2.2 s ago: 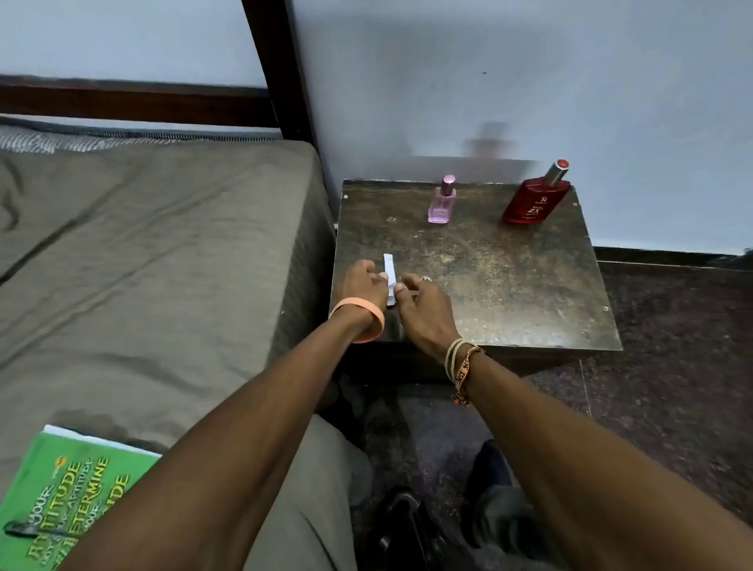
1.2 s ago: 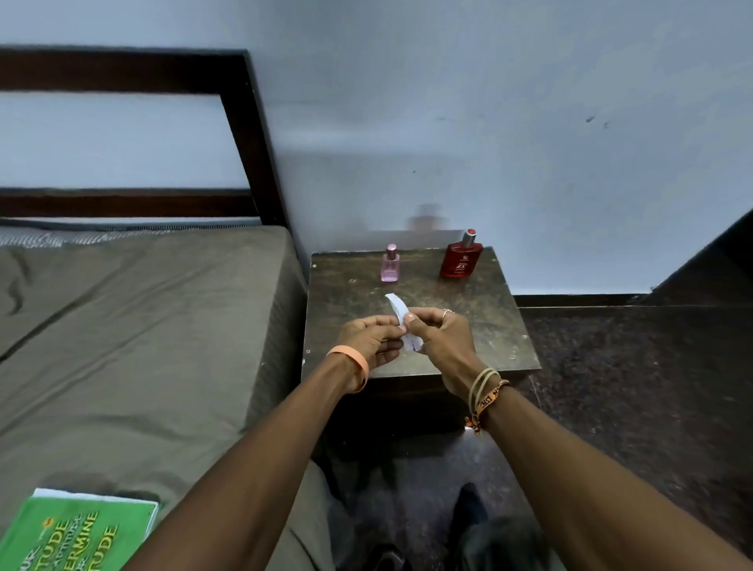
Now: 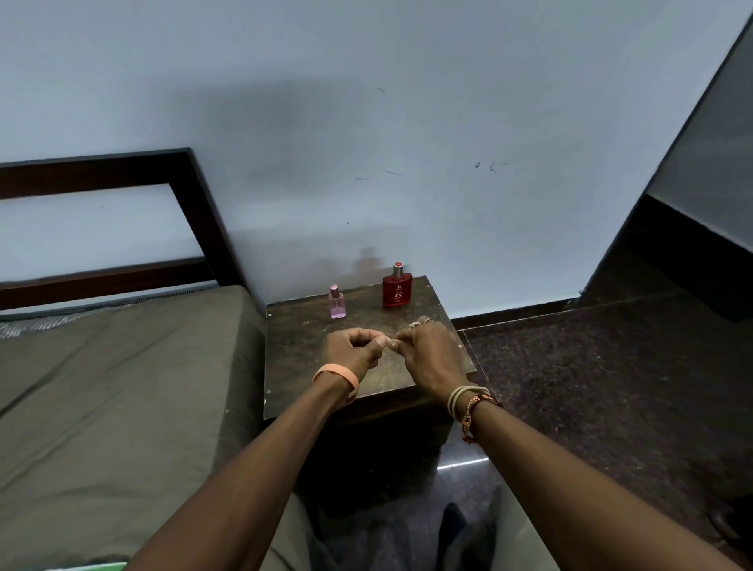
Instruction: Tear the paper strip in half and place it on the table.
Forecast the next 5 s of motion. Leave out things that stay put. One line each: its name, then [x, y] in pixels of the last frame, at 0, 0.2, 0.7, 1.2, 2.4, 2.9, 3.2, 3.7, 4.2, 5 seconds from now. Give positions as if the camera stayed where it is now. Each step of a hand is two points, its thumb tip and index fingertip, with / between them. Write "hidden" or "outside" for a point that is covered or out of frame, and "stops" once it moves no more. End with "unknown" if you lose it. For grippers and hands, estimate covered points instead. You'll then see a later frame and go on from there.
white paper strip with black print: [389, 343] [388, 339] [389, 329] [382, 329] hidden [302, 381] [309, 380] stops
short plain white paper strip: hidden hidden hidden hidden hidden [328, 355] [345, 360] [363, 353] [390, 358] [387, 356]
left hand: [383, 341]/[386, 341] [381, 335]/[385, 337] [381, 328]/[382, 327] [373, 327]/[375, 328] [318, 358]/[322, 363] [296, 362]/[298, 365] [308, 355]/[308, 357] [369, 350]/[369, 349] [389, 350]/[390, 349] [387, 349]/[384, 347]
right hand: [388, 339]/[391, 342] [384, 338]/[392, 342] [388, 329]/[393, 318] [373, 332]/[383, 324] [320, 355]/[326, 367] [330, 363]/[329, 356] [346, 364]/[346, 360] [361, 362]/[369, 353] [392, 370]/[395, 360] [385, 358]/[396, 358]

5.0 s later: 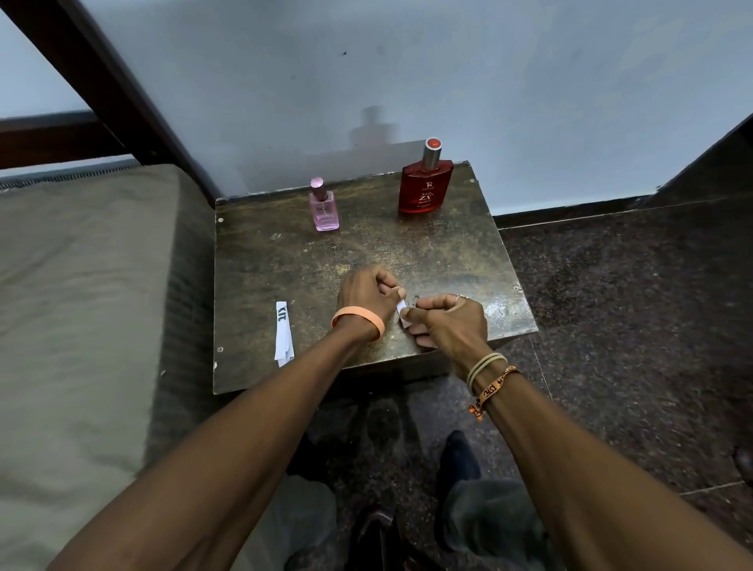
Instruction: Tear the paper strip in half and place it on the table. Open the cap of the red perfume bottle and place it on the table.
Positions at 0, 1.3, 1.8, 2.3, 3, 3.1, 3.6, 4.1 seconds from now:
short plain white paper strip: [404, 313] [400, 308] [402, 296] stops
red perfume bottle: [424, 187] [424, 187] [424, 187] [426, 192] [488, 279] [490, 278] [495, 280] [501, 285]
silver perfume cap with red top: [432, 152] [432, 152] [432, 152] [436, 168] [508, 260] stops
left hand: [402, 289]/[397, 288] [401, 297]/[400, 286] [391, 217]/[380, 196] [408, 207]/[416, 182] [472, 284]/[476, 242] [484, 275]/[487, 234] [512, 268]/[513, 246] [512, 274]/[516, 243]
right hand: [400, 310]/[416, 308] [404, 313]/[416, 314] [445, 240]/[474, 213] [422, 203]/[426, 182] [479, 287]/[496, 271] [480, 284]/[495, 270] [481, 286]/[490, 289] [487, 283]/[498, 294]

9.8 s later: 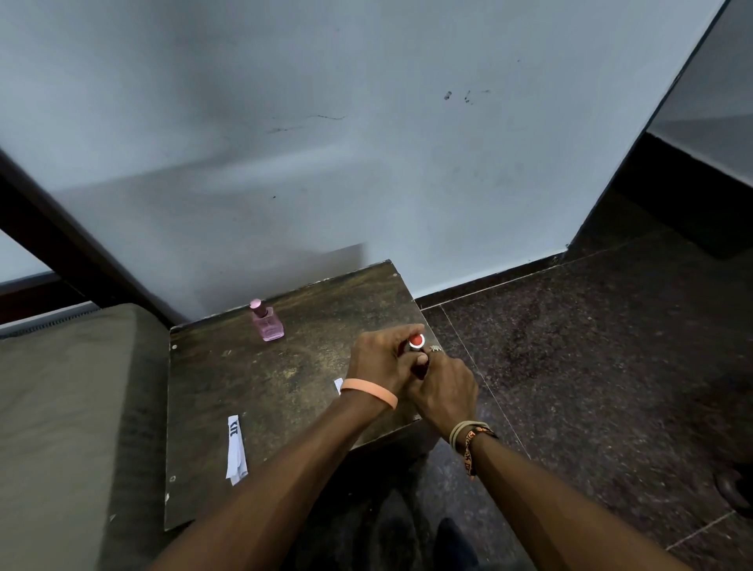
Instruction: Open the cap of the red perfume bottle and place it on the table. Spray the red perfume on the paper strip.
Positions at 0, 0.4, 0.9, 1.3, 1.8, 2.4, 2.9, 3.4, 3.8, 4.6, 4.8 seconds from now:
short plain white paper strip: [339, 385] [339, 385] [339, 385] [339, 385] [339, 385] [339, 385] [339, 385] [342, 397] [342, 390] [354, 372] [356, 381]
red perfume bottle: [418, 369] [417, 368] [413, 364] [406, 364] [406, 364] [406, 364] [406, 364] [406, 364] [406, 364] [407, 362] [395, 364]
silver perfume cap with red top: [415, 343] [411, 338] [409, 330] [356, 312] [232, 350] [192, 387] stops
left hand: [415, 354]/[420, 323] [420, 352]/[413, 326] [420, 346]/[414, 309] [381, 333]/[366, 303] [248, 366]/[237, 335] [207, 400]/[197, 379] [164, 394]/[149, 361] [329, 377]/[331, 373] [333, 377]/[335, 382] [353, 351]/[353, 347] [356, 357]/[355, 357]
right hand: [406, 361]/[418, 368] [401, 361]/[415, 362] [394, 381]/[409, 358] [396, 322]/[387, 303] [248, 355]/[225, 349] [201, 387]/[189, 386] [248, 364]/[245, 353] [345, 385]/[340, 377] [338, 391]/[337, 382] [399, 374]/[410, 343] [391, 361]/[405, 335]

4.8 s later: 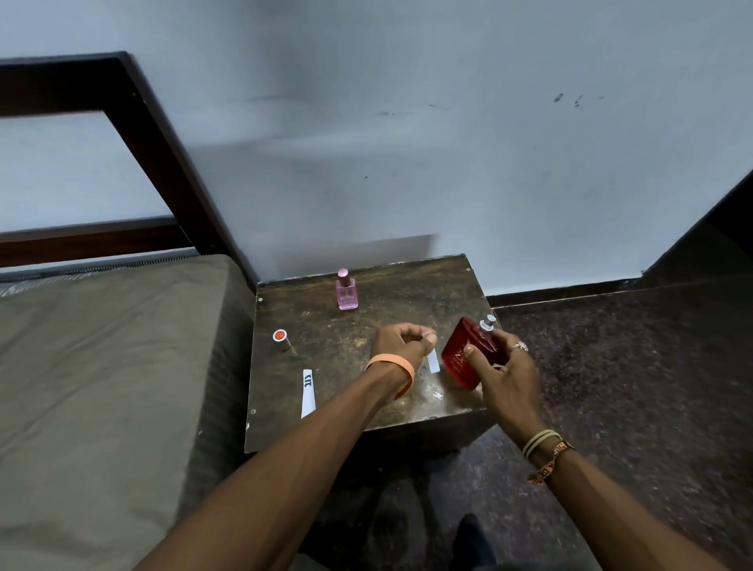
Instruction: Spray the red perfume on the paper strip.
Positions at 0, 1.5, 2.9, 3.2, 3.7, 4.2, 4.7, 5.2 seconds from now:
short plain white paper strip: [433, 359] [401, 318] [389, 329] [392, 346] [412, 377] [425, 378] [411, 377] [285, 351]
red perfume bottle: [469, 352] [432, 358] [416, 344] [439, 328] [446, 349] [480, 362] [476, 358] [481, 369]
left hand: [435, 338]/[435, 337] [393, 299]/[396, 296] [385, 308]/[389, 305] [388, 322]/[391, 320] [416, 353]/[418, 354] [422, 356]/[426, 354] [409, 360]/[413, 357] [278, 333]/[280, 332]
right hand: [469, 348]/[485, 327] [415, 382]/[412, 309] [400, 368]/[399, 284] [421, 342]/[433, 334] [437, 362]/[439, 317] [472, 367]/[484, 338] [460, 374]/[490, 326] [320, 335]/[313, 317]

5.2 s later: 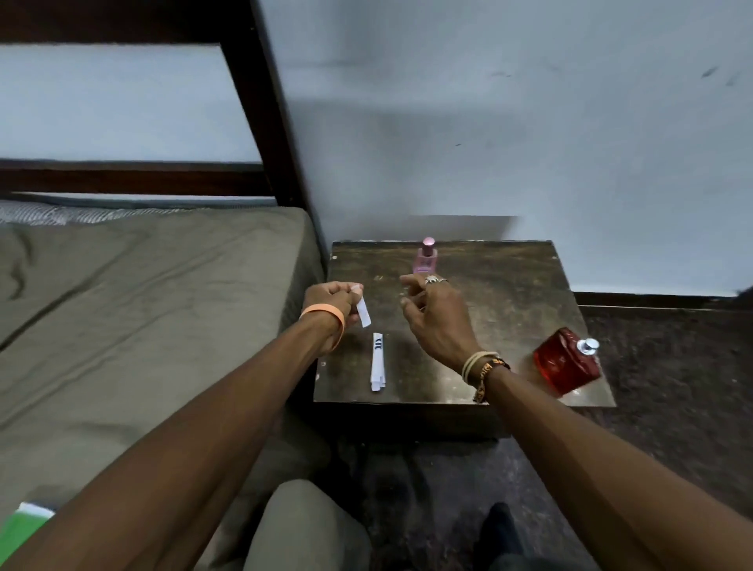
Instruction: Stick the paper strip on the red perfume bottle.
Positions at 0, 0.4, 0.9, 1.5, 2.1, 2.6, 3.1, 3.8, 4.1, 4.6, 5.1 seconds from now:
short plain white paper strip: [362, 311] [350, 311] [447, 306] [591, 357] [582, 369] [563, 355] [551, 358] [583, 353] [555, 358] [563, 310] [556, 344]
silver perfume cap with red top: [358, 297] [358, 295] [463, 287] [619, 332] [604, 341] [602, 343] hidden hidden hidden hidden hidden
left hand: [359, 292]/[364, 291] [345, 295]/[349, 292] [445, 284]/[449, 281] [597, 336]/[607, 334] [586, 347]/[592, 345] [573, 334]/[576, 330] [571, 341]/[560, 315] [489, 322]/[490, 317] [486, 323]/[487, 318] [491, 313]/[493, 305] [485, 322]/[492, 321]
right hand: [406, 300]/[400, 282] [365, 308]/[353, 297] [464, 298]/[454, 282] [609, 342]/[603, 312] [596, 351]/[592, 321] [607, 341]/[619, 303] [575, 317]/[570, 337] [582, 324]/[587, 352] [569, 314]/[573, 344] [562, 291]/[561, 330] [565, 313]/[556, 330]

